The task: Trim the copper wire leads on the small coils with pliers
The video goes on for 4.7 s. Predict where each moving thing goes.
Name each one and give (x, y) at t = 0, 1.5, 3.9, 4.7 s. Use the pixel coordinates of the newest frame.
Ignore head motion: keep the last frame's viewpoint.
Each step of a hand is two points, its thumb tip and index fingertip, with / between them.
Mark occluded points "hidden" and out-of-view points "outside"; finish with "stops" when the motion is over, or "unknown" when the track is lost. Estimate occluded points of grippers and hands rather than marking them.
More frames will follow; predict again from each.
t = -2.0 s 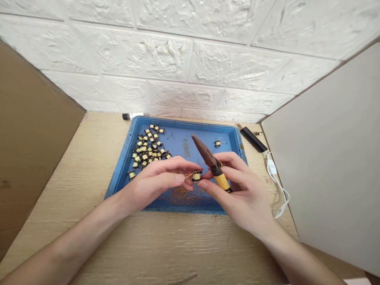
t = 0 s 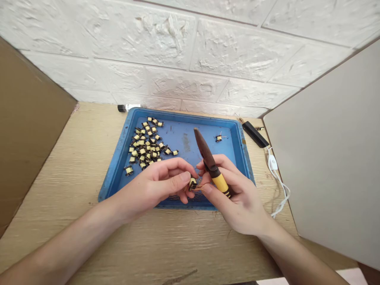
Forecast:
yellow-handled needle-nose pliers: (214, 169) (220, 171) (219, 181) (223, 195)
small yellow and black coil: (192, 183) (170, 166) (142, 172) (166, 194)
left hand: (202, 174)/(195, 182) (181, 166)/(177, 170) (133, 171)/(135, 196) (176, 193)/(164, 220)
right hand: (199, 181)/(196, 191) (222, 175)/(227, 182) (221, 184)/(230, 193) (225, 197)/(236, 208)

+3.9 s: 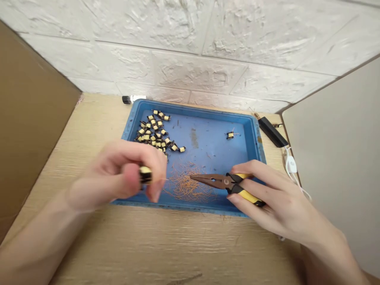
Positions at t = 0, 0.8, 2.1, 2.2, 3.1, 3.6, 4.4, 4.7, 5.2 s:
yellow-handled needle-nose pliers: (230, 184) (235, 200) (241, 199) (259, 172) (241, 207) (237, 202) (236, 205) (232, 208) (242, 179)
small yellow and black coil: (145, 174) (171, 198) hidden hidden (175, 198) (176, 199) (177, 199) (174, 203) (177, 201)
left hand: (132, 175)/(136, 199) (184, 201)/(169, 227) unknown
right hand: (233, 187)/(241, 197) (237, 203)/(250, 215) (249, 200)/(249, 208) (253, 182)/(260, 195) (243, 206)/(255, 219) (241, 204)/(254, 219) (239, 204)/(254, 221) (235, 208)/(243, 221) (244, 185)/(254, 194)

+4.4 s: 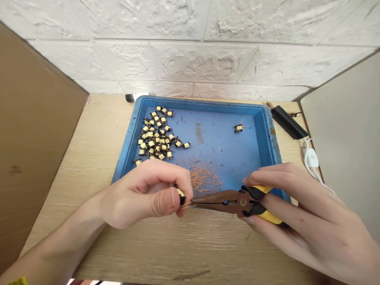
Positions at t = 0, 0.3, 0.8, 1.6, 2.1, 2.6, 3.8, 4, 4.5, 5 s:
yellow-handled needle-nose pliers: (246, 203) (242, 206) (253, 175) (242, 200) (242, 209) (252, 184) (240, 180) (241, 181) (236, 190) (226, 192)
small yellow and black coil: (180, 196) (176, 200) (180, 198) (186, 194) (181, 203) hidden (205, 192) (205, 191) (207, 192) (203, 195)
left hand: (196, 205)/(181, 222) (197, 217)/(182, 230) unknown
right hand: (249, 203)/(268, 220) (244, 207)/(254, 220) (255, 181)/(267, 191) (245, 200)/(264, 217) (243, 214)/(257, 224) (253, 187)/(271, 202) (223, 195)/(218, 193) (221, 198)/(218, 194) (217, 202)/(216, 197) (220, 197)/(218, 205)

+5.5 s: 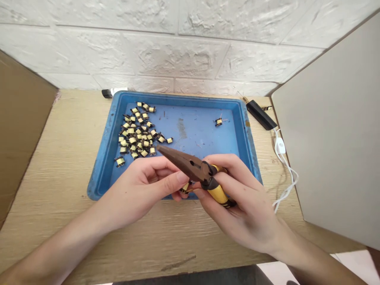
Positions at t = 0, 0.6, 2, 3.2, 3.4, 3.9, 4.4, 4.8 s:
yellow-handled needle-nose pliers: (204, 173) (198, 174) (213, 164) (207, 171) (206, 171) (206, 171) (228, 168) (227, 170)
small yellow and black coil: (186, 187) (190, 187) (191, 186) (189, 189) (188, 189) (186, 191) (172, 171) (169, 169)
left hand: (198, 182)/(198, 183) (202, 195)/(212, 186) (200, 201)/(205, 185) (195, 202)/(199, 192) (193, 200)/(200, 192) (194, 199)/(198, 193) (182, 175)/(177, 170) (177, 169)/(175, 170)
right hand: (197, 185)/(195, 190) (201, 185)/(197, 189) (201, 179)/(201, 190) (199, 186)/(199, 197) (199, 186)/(199, 197) (201, 184)/(199, 193) (233, 170)/(240, 183) (233, 174)/(237, 181)

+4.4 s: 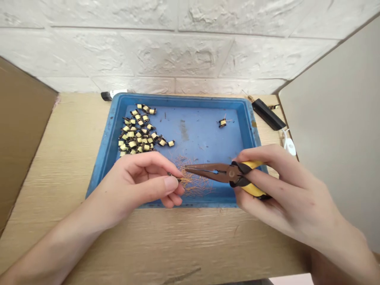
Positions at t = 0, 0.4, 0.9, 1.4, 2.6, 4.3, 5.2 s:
yellow-handled needle-nose pliers: (235, 173) (234, 175) (236, 180) (235, 180) (246, 171) (244, 173) (249, 183)
small yellow and black coil: (174, 179) (171, 177) (175, 177) (175, 178) (161, 173) hidden (179, 186)
left hand: (185, 183)/(179, 178) (180, 177)/(178, 178) (183, 179)/(179, 179) (185, 179)/(180, 178) (167, 173)/(165, 179) unknown
right hand: (241, 176)/(249, 191) (240, 180)/(246, 188) (242, 182)/(247, 193) (241, 182)/(249, 194) (248, 175)/(260, 188) (249, 175)/(262, 191) (250, 181)/(264, 201)

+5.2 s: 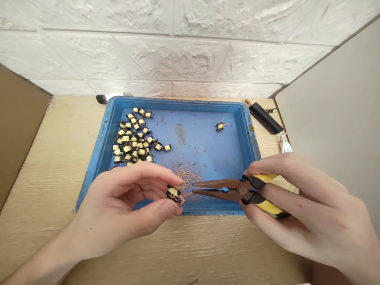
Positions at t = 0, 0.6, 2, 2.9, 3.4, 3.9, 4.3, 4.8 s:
yellow-handled needle-nose pliers: (246, 190) (240, 203) (240, 204) (245, 198) (242, 209) (239, 209) (236, 208) (246, 193)
small yellow and black coil: (173, 194) (176, 211) (177, 211) (156, 194) (174, 213) (174, 216) (174, 216) (122, 199)
left hand: (183, 203)/(181, 188) (180, 213)/(184, 206) (179, 220)/(198, 203) (174, 192)/(171, 195) (193, 217)/(205, 213) (184, 217)/(208, 213) (179, 209)/(189, 238) (123, 203)/(130, 204)
right hand: (247, 188)/(262, 209) (243, 196)/(259, 218) (246, 205)/(260, 220) (247, 193)/(264, 215) (242, 202)/(258, 220) (240, 202)/(255, 218) (239, 204)/(249, 216) (250, 187)/(263, 206)

